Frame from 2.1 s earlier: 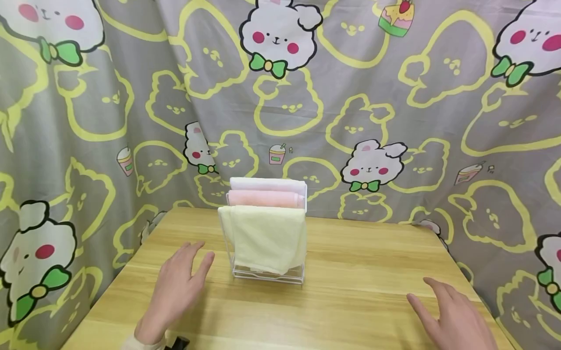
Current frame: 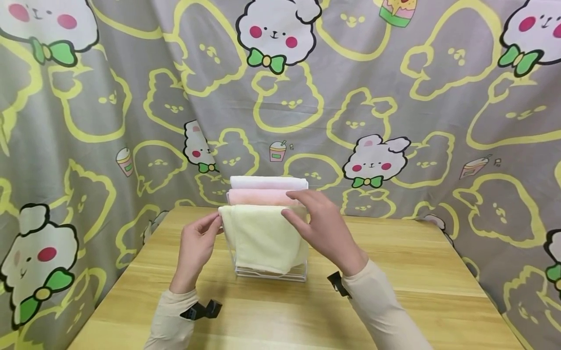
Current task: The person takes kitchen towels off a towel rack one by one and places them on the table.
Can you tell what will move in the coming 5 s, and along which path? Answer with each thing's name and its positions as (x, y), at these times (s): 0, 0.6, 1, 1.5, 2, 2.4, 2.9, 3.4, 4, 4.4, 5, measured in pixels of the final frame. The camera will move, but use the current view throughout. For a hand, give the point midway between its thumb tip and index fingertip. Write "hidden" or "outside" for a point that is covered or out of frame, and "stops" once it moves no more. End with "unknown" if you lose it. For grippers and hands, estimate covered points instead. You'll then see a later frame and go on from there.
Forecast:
pale yellow towel: (264, 237) (264, 237) (264, 237) (264, 238) (264, 237) (264, 232) (266, 225) (268, 217) (270, 206) (280, 200) (297, 198)
right hand: (284, 205) (270, 208) (266, 211) (265, 211) (265, 211) (266, 203) (272, 193) (281, 187) (294, 176) (308, 169) (326, 162)

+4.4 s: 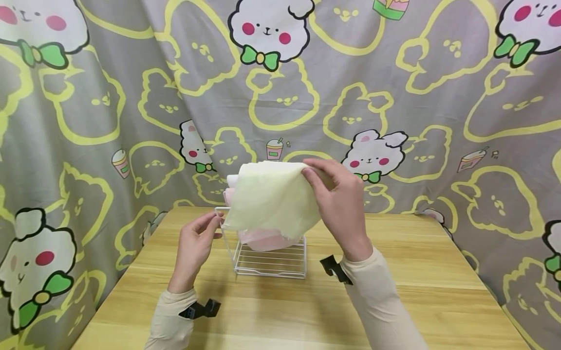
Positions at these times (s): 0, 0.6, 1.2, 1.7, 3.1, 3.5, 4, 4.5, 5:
pale yellow towel: (275, 198) (292, 195) (305, 192) (326, 196) (352, 221) (346, 224) (343, 230) stops
right hand: (303, 166) (321, 159) (341, 154) (368, 150) (371, 186) (363, 192) (354, 201) stops

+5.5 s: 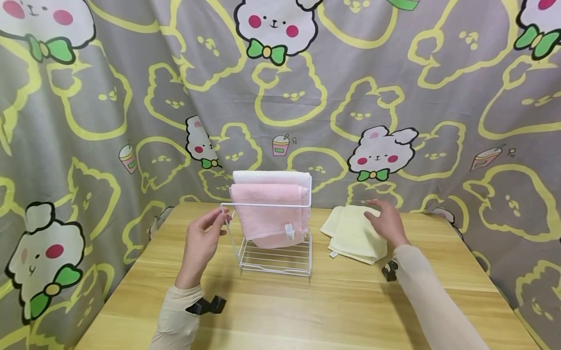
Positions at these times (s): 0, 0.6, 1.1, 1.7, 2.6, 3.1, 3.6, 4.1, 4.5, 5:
right hand: (369, 209) (355, 210) (341, 190) (315, 171) (274, 182) (273, 187) (276, 190) (277, 191) (278, 189) (279, 173)

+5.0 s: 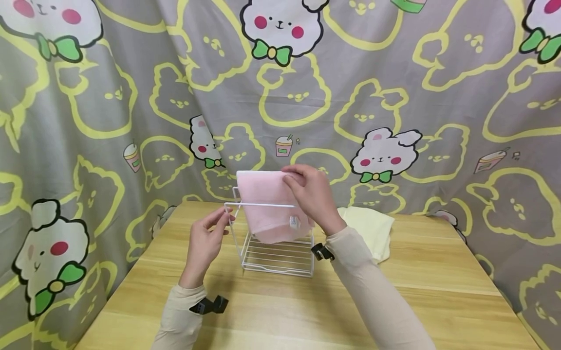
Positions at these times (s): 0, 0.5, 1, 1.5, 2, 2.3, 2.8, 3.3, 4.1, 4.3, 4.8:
pink towel: (275, 206) (279, 188) (290, 176) (321, 172) (360, 186) (365, 205) (357, 251) (362, 290) stops
right hand: (283, 173) (297, 156) (315, 143) (347, 129) (387, 131) (396, 158) (380, 221) (381, 259) (372, 252) stops

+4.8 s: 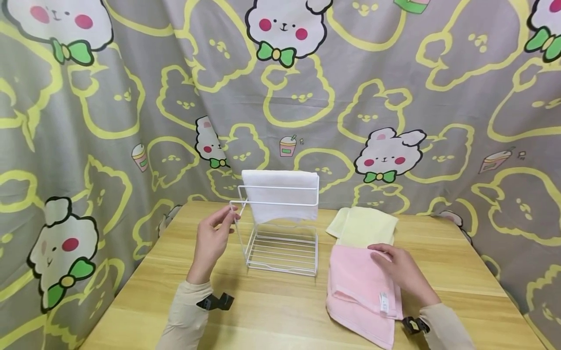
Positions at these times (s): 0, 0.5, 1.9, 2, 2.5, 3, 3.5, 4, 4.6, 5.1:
right hand: (372, 251) (381, 249) (364, 204) (359, 197) (334, 176) (310, 170) (293, 171) (290, 175) (291, 174) (296, 163)

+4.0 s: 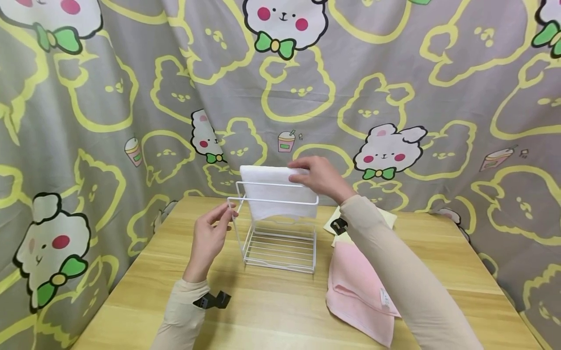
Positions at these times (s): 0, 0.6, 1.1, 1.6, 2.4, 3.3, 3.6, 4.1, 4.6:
white towel: (279, 192) (280, 191) (281, 186) (287, 173) (315, 153) (391, 172) (410, 191) (427, 222) (429, 240)
right hand: (289, 172) (290, 171) (295, 160) (309, 143) (346, 121) (422, 136) (443, 157) (456, 194) (459, 210)

